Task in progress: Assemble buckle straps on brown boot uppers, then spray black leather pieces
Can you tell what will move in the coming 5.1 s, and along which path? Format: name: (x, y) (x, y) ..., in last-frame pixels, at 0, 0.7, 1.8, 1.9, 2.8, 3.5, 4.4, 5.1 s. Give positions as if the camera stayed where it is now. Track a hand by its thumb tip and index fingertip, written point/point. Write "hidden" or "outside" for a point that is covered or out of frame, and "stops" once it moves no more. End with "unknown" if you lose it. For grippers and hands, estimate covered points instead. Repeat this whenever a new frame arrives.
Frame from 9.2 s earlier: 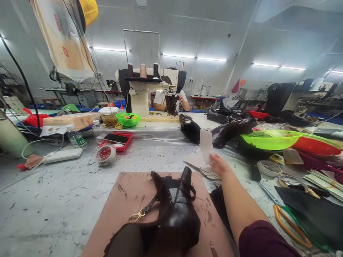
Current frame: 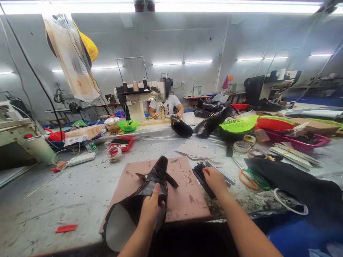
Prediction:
brown boot upper with buckle strap: (146, 200) (156, 193) (158, 202) (156, 202) (172, 226) (172, 226) (174, 218) (173, 216)
black reinforcement strip: hidden (188, 197) (143, 223) (150, 229) hidden hidden hidden hidden
left hand: (160, 182)/(163, 193) (187, 201)/(185, 202) (132, 194)/(135, 195) (138, 199)/(139, 201) (131, 226)/(137, 216) (132, 216)/(136, 218) (162, 227)/(161, 218) (176, 232)/(174, 216)
right hand: (204, 170)/(200, 171) (186, 197)/(185, 199) (189, 224)/(179, 215) (175, 186)/(165, 184) (169, 237)/(171, 233) (169, 242)/(172, 237) (176, 238)/(176, 223) (176, 241)/(178, 238)

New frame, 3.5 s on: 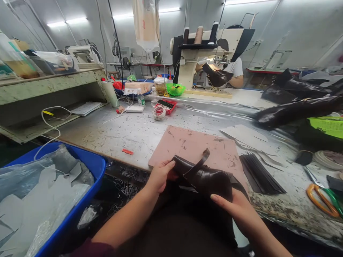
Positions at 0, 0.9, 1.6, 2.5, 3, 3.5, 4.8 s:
brown boot upper with buckle strap: (209, 183) (211, 179) (212, 177) (203, 165) (209, 161) (209, 162) (210, 175)
left hand: (178, 161)/(178, 164) (204, 180)/(200, 174) (217, 190)/(214, 178) (210, 211)/(217, 199) (190, 147)/(191, 155) (202, 146)/(203, 150) (236, 161)/(224, 158)
right hand: (211, 193)/(208, 191) (217, 194)/(214, 183) (219, 196)/(216, 194) (225, 163)/(226, 155) (268, 157)/(258, 154) (221, 162)/(214, 156) (241, 171)/(231, 168)

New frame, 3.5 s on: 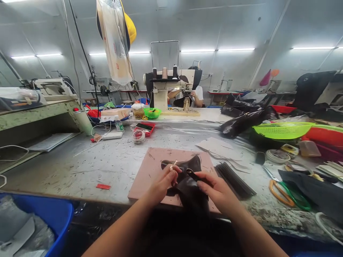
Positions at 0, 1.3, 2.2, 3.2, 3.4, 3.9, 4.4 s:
brown boot upper with buckle strap: (189, 184) (193, 199) (189, 184) (183, 190) (183, 189) (181, 183) (183, 186)
left hand: (177, 171)/(180, 174) (208, 179)/(201, 178) (202, 207)/(204, 190) (191, 214)/(184, 210) (192, 215)/(185, 211) (194, 210)/(185, 205) (196, 214)/(188, 211)
right hand: (197, 182)/(191, 177) (212, 189)/(206, 187) (207, 205)/(198, 199) (206, 198)/(201, 197) (204, 193)/(198, 191) (192, 186)/(187, 185) (198, 209)/(198, 214)

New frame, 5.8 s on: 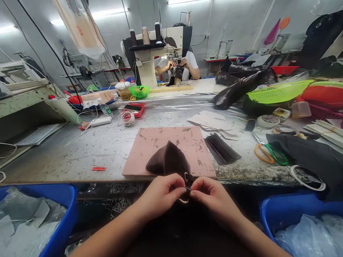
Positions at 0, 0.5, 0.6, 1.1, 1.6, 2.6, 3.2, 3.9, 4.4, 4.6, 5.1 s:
brown boot upper with buckle strap: (173, 164) (172, 165) (172, 165) (170, 163) (169, 162) (167, 161) stops
left hand: (184, 190)/(184, 193) (187, 196)/(184, 196) (186, 192)/(183, 194) (183, 191)/(182, 195) (181, 192)/(180, 186) (180, 181)/(179, 181) (181, 182)/(178, 179) (181, 184)/(175, 185) (182, 181)/(175, 182) (180, 177)/(174, 178) (173, 174)/(169, 173)
right hand: (188, 192)/(192, 191) (193, 195)/(186, 194) (192, 194)/(187, 197) (186, 193)/(185, 201) (195, 190)/(191, 190) (180, 188)/(179, 192) (183, 188)/(183, 188) (185, 194)/(187, 189) (182, 188)/(183, 187) (181, 188)/(183, 193) (183, 190)/(181, 185)

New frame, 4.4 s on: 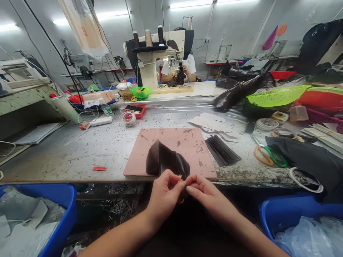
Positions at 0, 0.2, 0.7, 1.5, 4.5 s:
brown boot upper with buckle strap: (169, 161) (169, 160) (169, 159) (174, 177) (170, 149)
left hand: (185, 181)/(177, 182) (183, 177)/(176, 178) (175, 173)/(172, 173) (184, 155)/(180, 140) unknown
right hand: (185, 188)/(186, 187) (183, 187)/(185, 192) (186, 190)/(183, 185) (191, 189)/(192, 189) (256, 138)/(252, 133)

